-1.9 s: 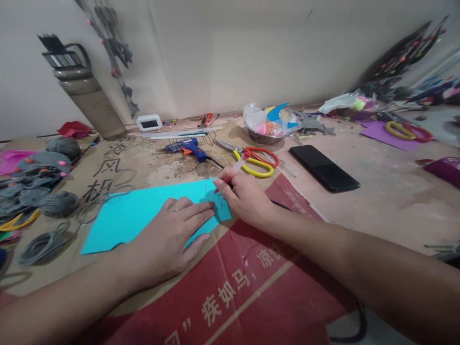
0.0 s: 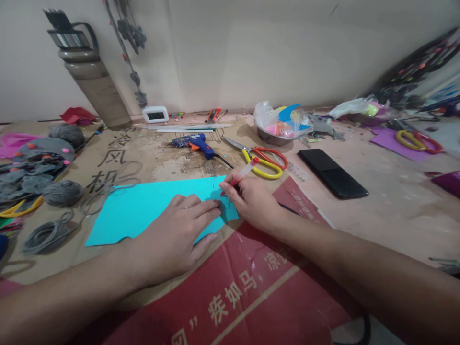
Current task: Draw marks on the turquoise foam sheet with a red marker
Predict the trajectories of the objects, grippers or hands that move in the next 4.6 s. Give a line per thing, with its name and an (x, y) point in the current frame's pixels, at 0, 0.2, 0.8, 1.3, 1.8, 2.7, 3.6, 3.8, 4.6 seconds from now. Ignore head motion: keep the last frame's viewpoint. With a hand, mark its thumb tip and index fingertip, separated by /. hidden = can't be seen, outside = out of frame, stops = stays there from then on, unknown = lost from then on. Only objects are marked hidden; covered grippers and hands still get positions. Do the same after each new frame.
red marker pen with translucent barrel: (240, 175) (240, 175) (236, 175) (236, 176) (235, 176) (243, 201) (237, 206) (238, 208) (240, 182)
left hand: (216, 236)/(225, 214) (217, 236)/(224, 214) (217, 235)/(224, 214) (217, 235)/(223, 215) (216, 236)/(222, 215) (213, 235)/(223, 212) (228, 261)/(224, 229) stops
right hand: (221, 183)/(224, 192) (220, 184)/(223, 192) (218, 184)/(220, 190) (216, 186)/(219, 191) (216, 187)/(219, 194) (219, 195)/(219, 186) stops

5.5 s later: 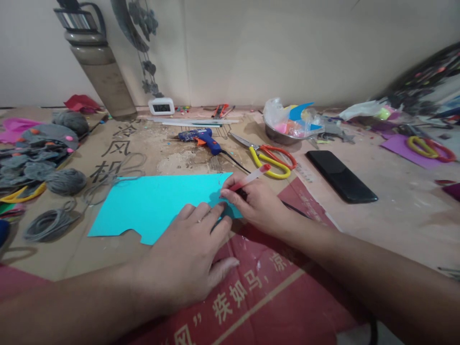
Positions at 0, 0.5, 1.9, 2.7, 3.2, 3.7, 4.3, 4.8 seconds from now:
red marker pen with translucent barrel: (247, 180) (245, 180) (246, 178) (245, 179) (252, 176) (248, 199) stops
left hand: (235, 256)/(227, 232) (234, 257)/(229, 228) (235, 257)/(227, 231) (235, 257)/(228, 228) (236, 256)/(228, 227) (238, 260)/(230, 229) (222, 191)/(216, 189) (223, 195)/(218, 192)
right hand: (222, 192)/(224, 197) (223, 193)/(224, 199) (224, 189)/(225, 196) (223, 191)/(224, 197) (228, 183)/(226, 188) (226, 198)/(229, 185) stops

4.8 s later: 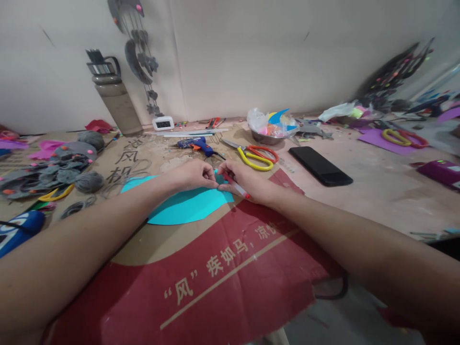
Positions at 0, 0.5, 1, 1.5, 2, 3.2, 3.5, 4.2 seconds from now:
red marker pen with translucent barrel: (236, 186) (244, 166) (242, 178) (241, 178) (244, 172) (238, 176) stops
right hand: (218, 187)/(220, 176) (222, 171)/(223, 172) (222, 188)/(221, 176) (221, 187)/(221, 176) (222, 175)/(224, 170) (216, 184)/(223, 185) (214, 186)/(222, 188) (214, 188)/(221, 188)

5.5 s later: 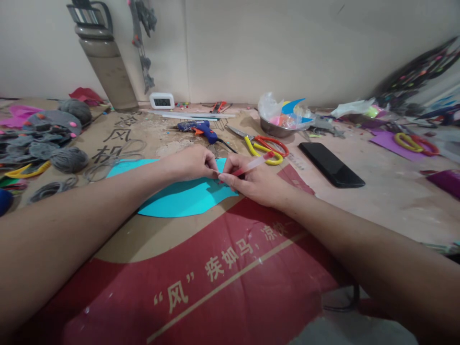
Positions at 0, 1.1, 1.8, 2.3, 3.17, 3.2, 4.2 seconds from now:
red marker pen with translucent barrel: (247, 168) (250, 167) (252, 164) (248, 175) (266, 155) (266, 155) (250, 170)
right hand: (220, 177)/(228, 180) (221, 178)/(229, 183) (222, 174)/(231, 179) (225, 178)/(225, 168) (234, 153)/(234, 160) (233, 154)/(233, 161) (228, 178)/(226, 169)

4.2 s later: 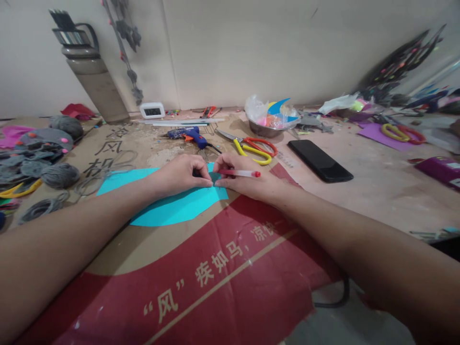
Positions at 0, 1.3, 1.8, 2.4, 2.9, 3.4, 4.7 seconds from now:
red marker pen with translucent barrel: (239, 173) (238, 174) (248, 151) (243, 154) (238, 160) (234, 167) (235, 165)
right hand: (218, 183)/(215, 174) (218, 183)/(215, 174) (218, 160)/(225, 169) (216, 166)/(224, 171) (213, 177)/(221, 180) (209, 184)/(219, 185) (212, 180)/(220, 183)

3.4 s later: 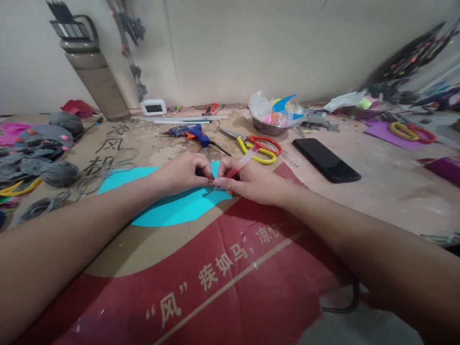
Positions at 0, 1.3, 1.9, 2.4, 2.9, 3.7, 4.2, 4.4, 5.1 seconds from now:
red marker pen with translucent barrel: (239, 166) (240, 163) (240, 162) (241, 160) (241, 158) (248, 151) (255, 148) (237, 146) (229, 150)
left hand: (216, 183)/(209, 183) (215, 182)/(207, 183) (214, 183)/(208, 183) (214, 183)/(208, 183) (214, 183)/(210, 183) (200, 180)/(203, 184) (191, 211)/(200, 194) (190, 217)/(200, 198) (179, 194)/(186, 186)
right hand: (213, 183)/(223, 184) (215, 179)/(224, 182) (217, 180)/(225, 183) (221, 178)/(228, 181) (222, 175)/(229, 179) (222, 161)/(230, 166) (221, 152)/(228, 159) (203, 151)/(205, 151) (200, 146)/(203, 154)

